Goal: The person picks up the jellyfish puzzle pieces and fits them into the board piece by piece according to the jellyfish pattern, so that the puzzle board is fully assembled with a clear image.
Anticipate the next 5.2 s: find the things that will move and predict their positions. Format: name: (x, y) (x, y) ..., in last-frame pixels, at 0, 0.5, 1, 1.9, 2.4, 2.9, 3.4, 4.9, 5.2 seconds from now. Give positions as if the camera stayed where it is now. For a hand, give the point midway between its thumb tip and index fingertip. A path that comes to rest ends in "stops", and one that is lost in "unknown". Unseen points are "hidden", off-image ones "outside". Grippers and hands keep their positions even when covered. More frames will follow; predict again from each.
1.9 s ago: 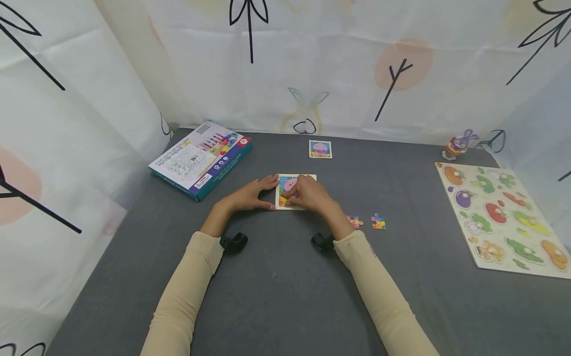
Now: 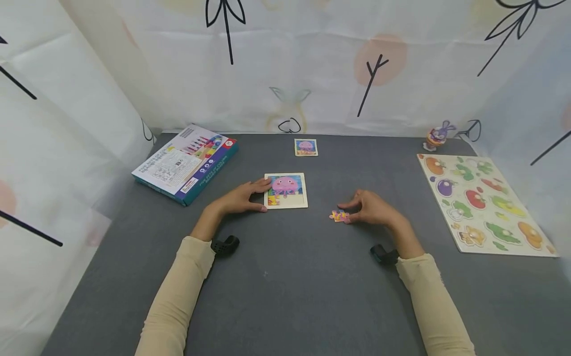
orange and pink jigsaw piece: (340, 216) (339, 214) (337, 212) (292, 199) (283, 199) stops
right hand: (341, 215) (341, 212) (341, 213) (295, 198) (285, 197) (282, 200) (288, 200) (369, 218) (370, 218)

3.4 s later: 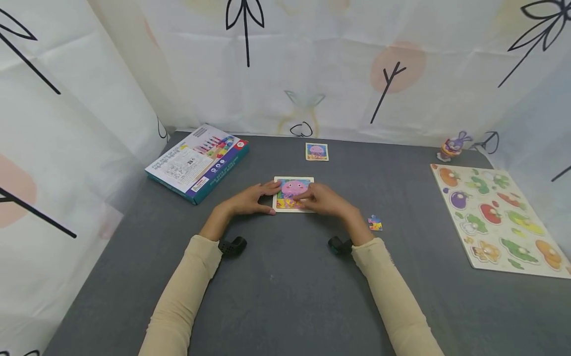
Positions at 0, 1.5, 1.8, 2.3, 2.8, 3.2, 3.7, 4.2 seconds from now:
blue and yellow jigsaw piece: (375, 223) (375, 224) (375, 223) (375, 223) (373, 220) (347, 208) (318, 204) (307, 206)
right hand: (297, 204) (379, 226) (380, 226) (379, 226) (376, 224) (352, 212) (321, 206) (311, 205)

